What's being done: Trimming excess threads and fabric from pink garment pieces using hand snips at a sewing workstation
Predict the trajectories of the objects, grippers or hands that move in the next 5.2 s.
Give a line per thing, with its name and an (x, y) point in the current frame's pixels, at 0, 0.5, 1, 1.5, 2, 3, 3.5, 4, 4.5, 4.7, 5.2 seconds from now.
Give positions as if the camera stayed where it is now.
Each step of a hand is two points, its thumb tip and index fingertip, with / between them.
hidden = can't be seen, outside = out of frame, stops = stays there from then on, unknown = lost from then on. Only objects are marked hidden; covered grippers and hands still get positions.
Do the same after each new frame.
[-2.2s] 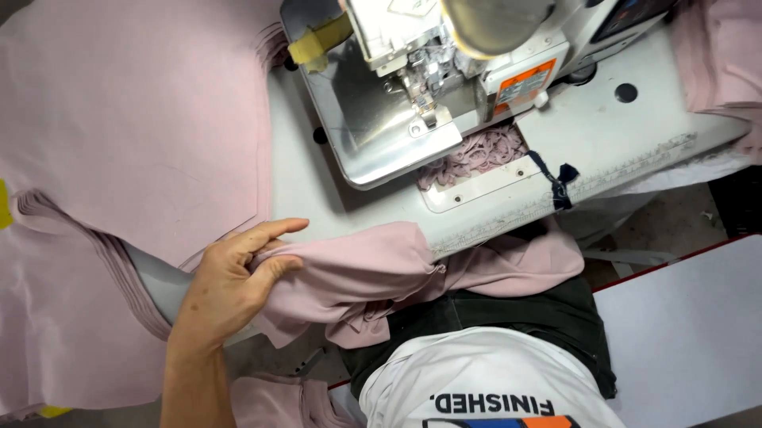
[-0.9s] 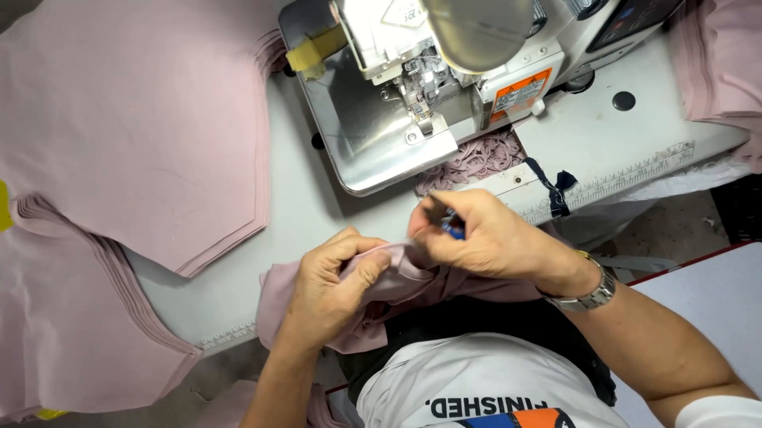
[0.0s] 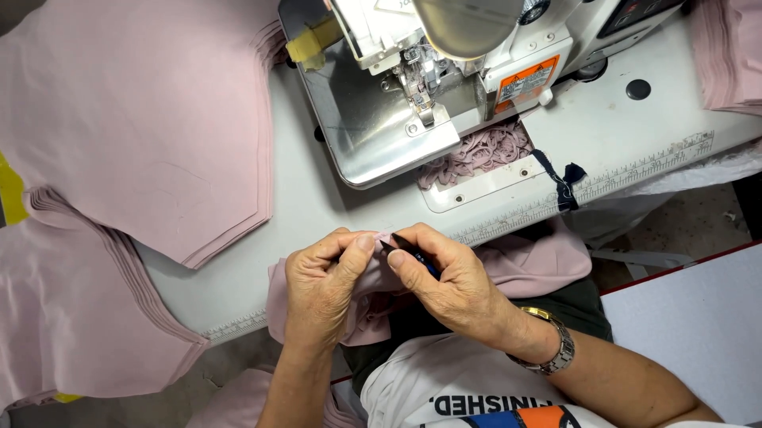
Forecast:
pink garment piece: (371, 279) (376, 278) (378, 283) (380, 281) (385, 284) (377, 275) (402, 279) (405, 279) (399, 282) (397, 274) (393, 284)
black and blue thread snips: (412, 253) (415, 254) (417, 257) (420, 259) (420, 260) (428, 255) (452, 229) (450, 248) (443, 248) (453, 238) (463, 214)
left hand: (371, 239)/(383, 239) (378, 237)/(387, 237) (376, 240)/(384, 251) (378, 245)/(385, 253) (376, 249)/(383, 249) (397, 263)/(400, 260) (387, 275)/(395, 267) (395, 271)/(399, 259) (391, 271)/(397, 271) (386, 265)/(391, 265) (397, 280)/(400, 275)
right hand: (394, 255)/(383, 249) (395, 249)/(385, 251) (399, 253)/(389, 260) (401, 252)/(387, 258) (402, 261)/(389, 255) (410, 261)/(416, 276) (428, 242)/(439, 266) (414, 256)/(418, 276) (406, 263)/(414, 267) (414, 259)/(417, 263) (427, 222)/(430, 225)

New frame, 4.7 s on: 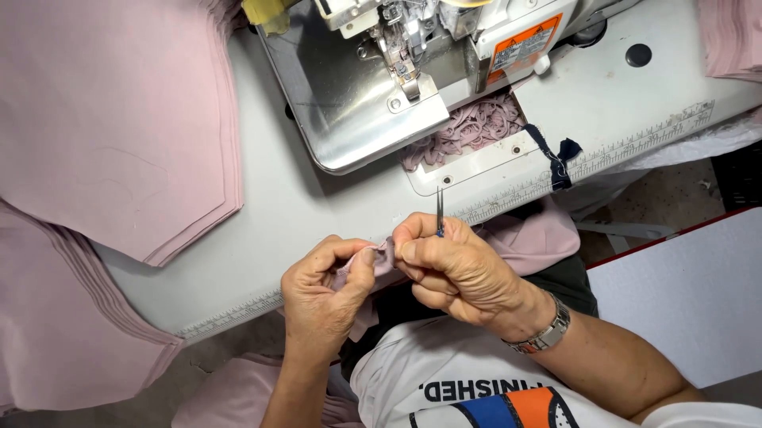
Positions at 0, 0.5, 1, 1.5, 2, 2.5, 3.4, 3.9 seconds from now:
pink garment piece: (381, 264) (378, 275) (378, 270) (358, 275) (359, 275) (366, 275) stops
black and blue thread snips: (441, 224) (452, 198) (532, 153) (401, 256) (402, 253) stops
left hand: (369, 255)/(374, 254) (382, 271)/(384, 265) (355, 248)/(365, 250) (349, 236)/(364, 242) (353, 235)/(365, 242) (361, 239)/(370, 245) (360, 237)/(368, 243) (362, 240)/(372, 249)
right hand: (399, 247)/(403, 251) (412, 208)/(416, 211) (492, 145)/(495, 149) (383, 263)/(367, 252) (385, 258)/(374, 256) (384, 255)/(369, 249) (387, 250)/(373, 254) (387, 255)/(386, 263)

